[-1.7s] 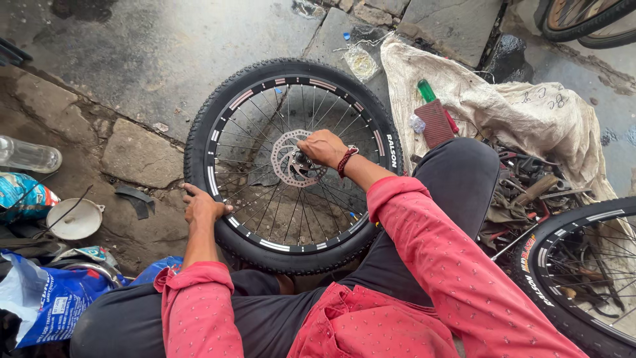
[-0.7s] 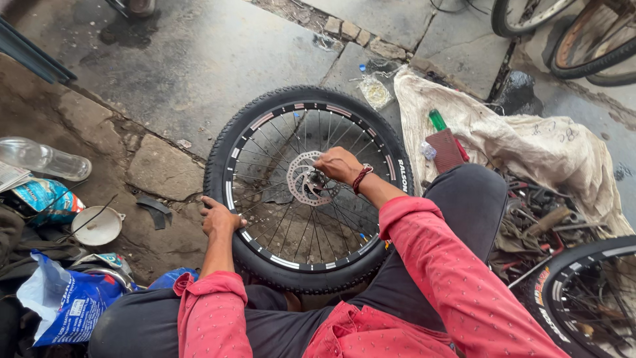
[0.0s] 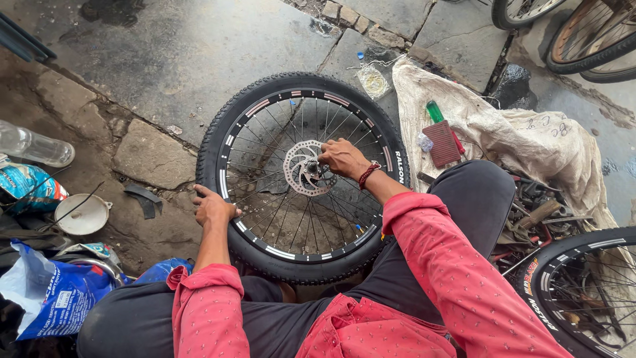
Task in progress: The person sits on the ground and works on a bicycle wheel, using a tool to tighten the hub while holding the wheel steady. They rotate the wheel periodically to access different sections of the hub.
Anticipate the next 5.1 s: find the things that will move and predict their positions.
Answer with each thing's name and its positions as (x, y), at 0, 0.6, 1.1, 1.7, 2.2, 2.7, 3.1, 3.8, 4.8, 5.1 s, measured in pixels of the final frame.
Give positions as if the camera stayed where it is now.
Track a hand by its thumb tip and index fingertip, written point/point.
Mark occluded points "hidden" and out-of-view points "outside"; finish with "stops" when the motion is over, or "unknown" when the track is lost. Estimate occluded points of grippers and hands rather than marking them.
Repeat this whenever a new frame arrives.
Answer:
left hand: (240, 211)/(190, 186) (240, 212)/(190, 187) (240, 212)/(190, 187) (240, 213)/(191, 188) (241, 217)/(192, 192) (242, 216)/(192, 191) (242, 220)/(210, 222) (237, 213)/(190, 200) stops

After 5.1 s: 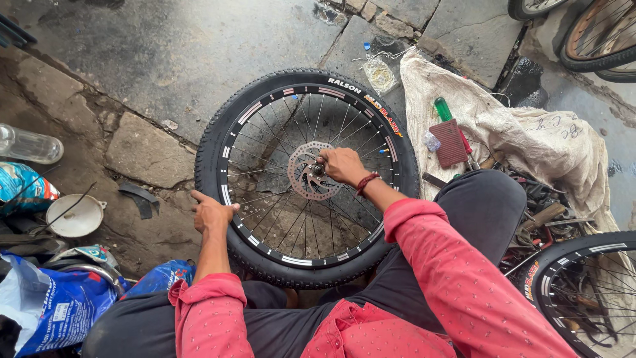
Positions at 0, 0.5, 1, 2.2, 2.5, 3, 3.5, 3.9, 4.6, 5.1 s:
small metal wrench: (320, 159) (321, 161) (322, 163) (316, 168) (317, 167) (314, 161) (314, 152) (325, 146) (324, 157) (322, 158)
right hand: (322, 159)/(325, 162) (321, 163)/(325, 166) (320, 164)/(328, 167) (318, 166)/(323, 167) (318, 165)/(323, 164) (317, 165)/(319, 162) (322, 158)/(319, 156) (328, 148)/(328, 147) (333, 161)/(326, 160) (327, 160)/(329, 159)

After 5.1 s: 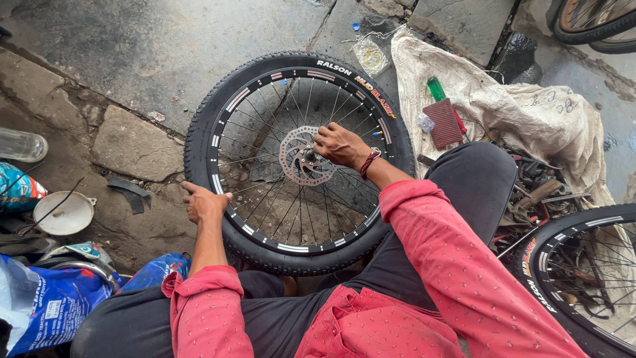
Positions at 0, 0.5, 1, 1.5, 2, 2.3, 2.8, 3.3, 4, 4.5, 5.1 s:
left hand: (230, 195)/(178, 184) (229, 196)/(176, 184) (229, 197)/(176, 184) (232, 200)/(180, 188) (232, 200)/(180, 189) (232, 199)/(181, 188) (219, 191)/(173, 195) (228, 200)/(182, 194) (231, 202)/(185, 198) stops

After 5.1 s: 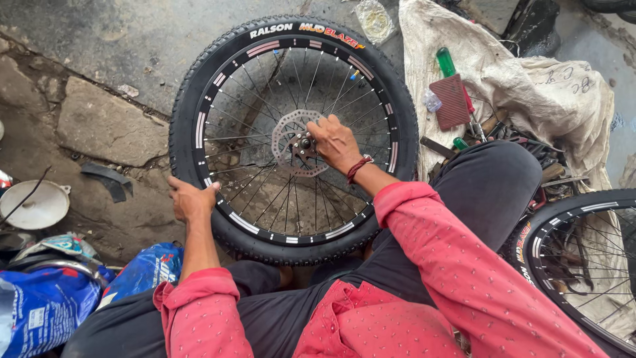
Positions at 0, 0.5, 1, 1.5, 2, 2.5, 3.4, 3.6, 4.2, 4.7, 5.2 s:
small metal wrench: (309, 133) (306, 128) (305, 118) (313, 125) (311, 125) (310, 125) (312, 128) (317, 130) (321, 125) (313, 126) (310, 130)
left hand: (218, 185)/(166, 180) (215, 178)/(166, 174) (215, 171)/(164, 168) (215, 172)/(162, 167) (218, 172)/(163, 166) (218, 172)/(165, 168) (220, 175)/(167, 170) (221, 176)/(169, 171) (226, 188)/(190, 198) (220, 182)/(179, 182) (222, 179)/(184, 181)
right hand: (315, 134)/(316, 132) (309, 135)/(311, 126) (311, 118)/(311, 118) (322, 127)/(316, 128) (316, 127)/(319, 127) (314, 131)/(321, 130) (317, 130)/(321, 129) (326, 130)/(324, 130) (325, 124)/(322, 125) (317, 125)/(319, 127) (314, 126)/(319, 129)

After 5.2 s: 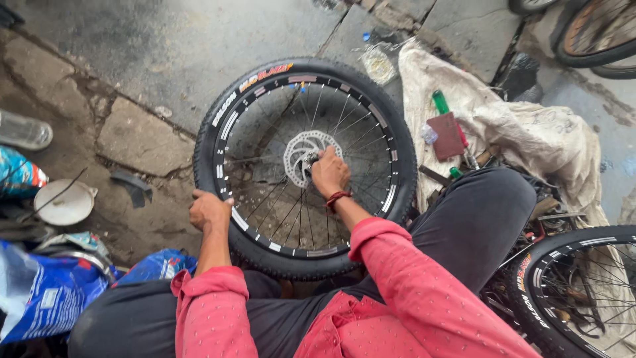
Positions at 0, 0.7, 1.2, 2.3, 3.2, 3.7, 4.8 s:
small metal wrench: (318, 157) (321, 158) (325, 145) (316, 147) (322, 150) (325, 159) (315, 159)
right hand: (321, 153)/(326, 156) (322, 146)/(320, 152) (335, 145)/(329, 146) (321, 148)/(324, 144) (321, 151)/(333, 146) (326, 155)/(331, 157) (313, 160)/(320, 153)

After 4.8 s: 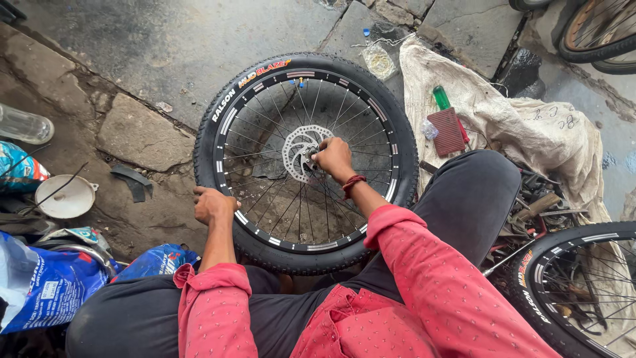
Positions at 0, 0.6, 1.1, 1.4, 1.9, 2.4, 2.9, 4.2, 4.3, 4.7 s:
small metal wrench: (315, 155) (330, 134) (320, 142) (319, 143) (315, 148) (317, 145) (325, 144) (314, 167) (319, 162) (327, 137)
right hand: (313, 156)/(320, 150) (335, 143)/(326, 134) (332, 139)/(326, 142) (331, 143)/(324, 144) (320, 148)/(328, 143) (321, 147)/(326, 145) (321, 145)/(336, 141) (325, 157)/(327, 157) (323, 155)/(326, 154) (324, 141)/(324, 140)

